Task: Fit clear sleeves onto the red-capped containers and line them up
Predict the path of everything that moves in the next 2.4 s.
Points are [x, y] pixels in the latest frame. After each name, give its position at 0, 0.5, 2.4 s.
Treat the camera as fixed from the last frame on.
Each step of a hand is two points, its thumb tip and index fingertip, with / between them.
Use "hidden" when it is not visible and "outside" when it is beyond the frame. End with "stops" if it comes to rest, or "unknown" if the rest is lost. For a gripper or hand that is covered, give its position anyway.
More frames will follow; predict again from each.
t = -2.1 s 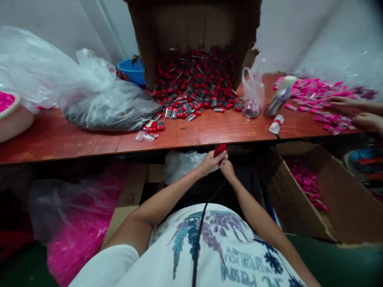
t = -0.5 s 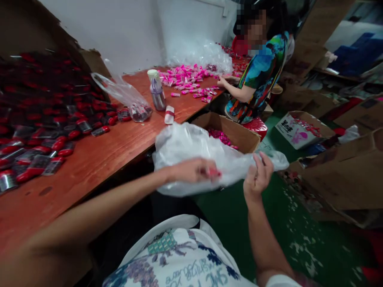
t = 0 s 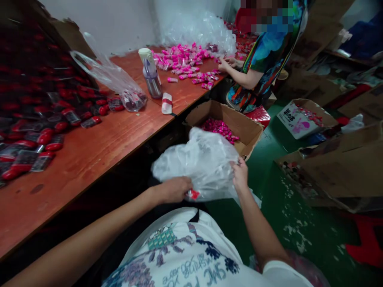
large translucent plastic bag: [200, 166] [212, 168] [172, 171]
bunch of clear sleeves with red print: [193, 194] [168, 167] [161, 170]
left hand: [186, 193]/[190, 195] [170, 171]/[169, 177] [172, 176]/[168, 180]
right hand: [226, 163]/[227, 161] [202, 183]/[194, 179] [177, 187]/[178, 191]

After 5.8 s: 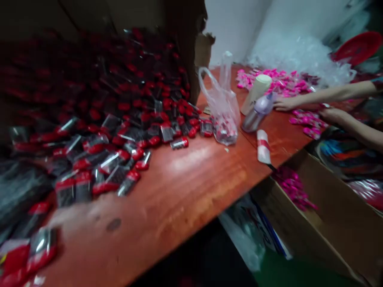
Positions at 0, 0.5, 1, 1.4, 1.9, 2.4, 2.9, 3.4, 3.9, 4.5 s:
bunch of clear sleeves with red print: hidden hidden hidden outside outside [58, 271] [83, 261] [75, 268] [69, 274] [63, 280]
red-capped container: [127, 184] [127, 184] [127, 184] [127, 184] [127, 184] [136, 200] [148, 221] [142, 232] [142, 230] [138, 238]

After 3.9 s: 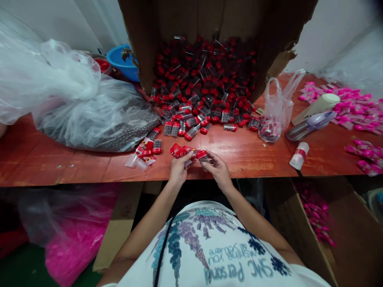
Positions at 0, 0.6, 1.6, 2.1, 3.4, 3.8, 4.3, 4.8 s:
bunch of clear sleeves with red print: [183, 152] [183, 152] [187, 150] [191, 149] [183, 151] [176, 150] [177, 149] [181, 147]
red-capped container: [204, 156] [203, 157] [202, 153] [205, 152] [235, 149] stops
red-capped container: [205, 129] [205, 129] [205, 129] [205, 129] [205, 129] [202, 139] [199, 155] [198, 154]
left hand: [193, 152]/[189, 151] [194, 152]/[191, 150] [201, 156]/[196, 150] [205, 156]/[201, 152] [192, 150]/[187, 148] [182, 144]/[181, 146] [184, 143]/[181, 146] [191, 147]/[186, 146]
right hand: [204, 164]/[204, 152] [203, 166]/[204, 153] [206, 162]/[206, 155] [208, 159]/[208, 154] [200, 148]/[194, 146] [205, 141]/[202, 137] [203, 156]/[199, 153] [202, 158]/[201, 154]

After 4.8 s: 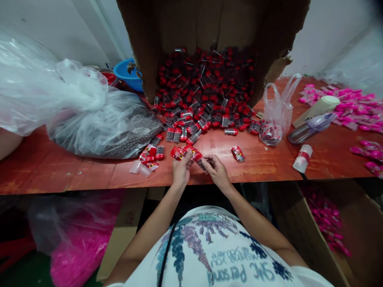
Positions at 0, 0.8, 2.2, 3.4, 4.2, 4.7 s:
bunch of clear sleeves with red print: [183, 153] [191, 156] [175, 162] [185, 158] [192, 156] [195, 160]
red-capped container: [200, 159] [199, 159] [236, 153] stops
red-capped container: [193, 139] [193, 139] [194, 147] [201, 163] stops
left hand: [193, 152]/[188, 152] [204, 162]/[198, 157] [179, 155]/[177, 156] [198, 161]/[193, 155] [205, 162]/[200, 157] [204, 161]/[203, 160]
right hand: [203, 163]/[203, 159] [208, 164]/[204, 158] [196, 149]/[193, 145] [205, 164]/[203, 161] [209, 163]/[208, 162] [210, 168]/[206, 157]

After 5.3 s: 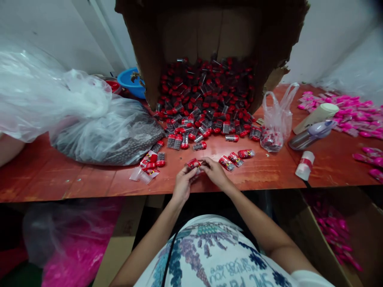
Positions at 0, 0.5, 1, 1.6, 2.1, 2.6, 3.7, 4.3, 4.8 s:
bunch of clear sleeves with red print: [193, 166] [182, 164] [185, 166] [185, 165] [187, 164] [188, 164] hidden hidden hidden
red-capped container: [199, 146] [195, 158] [198, 164] [204, 166] [202, 170] [204, 171] [239, 160] [246, 160] [246, 160]
clear sleeve with red print: [153, 172] [153, 172] [153, 172] [153, 172] [153, 172] [153, 172] [153, 172] [151, 176] [168, 171]
left hand: [198, 168]/[196, 165] [183, 166]/[182, 165] [185, 163]/[184, 164] [185, 162]/[184, 163] [189, 163]/[186, 163] [198, 169]/[189, 160] [180, 168]/[176, 162] [151, 177]/[148, 170] [169, 174]/[165, 168]
right hand: [200, 167]/[195, 161] [194, 161]/[195, 154] [194, 171]/[193, 163] [202, 172]/[204, 160] [202, 175]/[199, 164] [202, 176]/[201, 167] [239, 165]/[243, 156] [199, 176]/[195, 171] [172, 169]/[170, 165]

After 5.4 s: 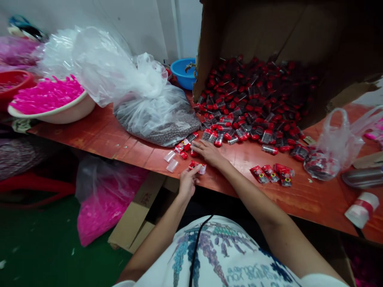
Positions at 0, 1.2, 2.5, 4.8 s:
red-capped container: [194, 150] [220, 171] [228, 171] hidden
clear sleeve with red print: [197, 167] [209, 164] [225, 168] hidden
left hand: [201, 166]/[199, 166] [217, 167]/[214, 165] [237, 176]/[233, 169] [270, 232]/[278, 230]
right hand: [201, 153]/[193, 148] [225, 176]/[222, 168] [235, 179]/[233, 167] unknown

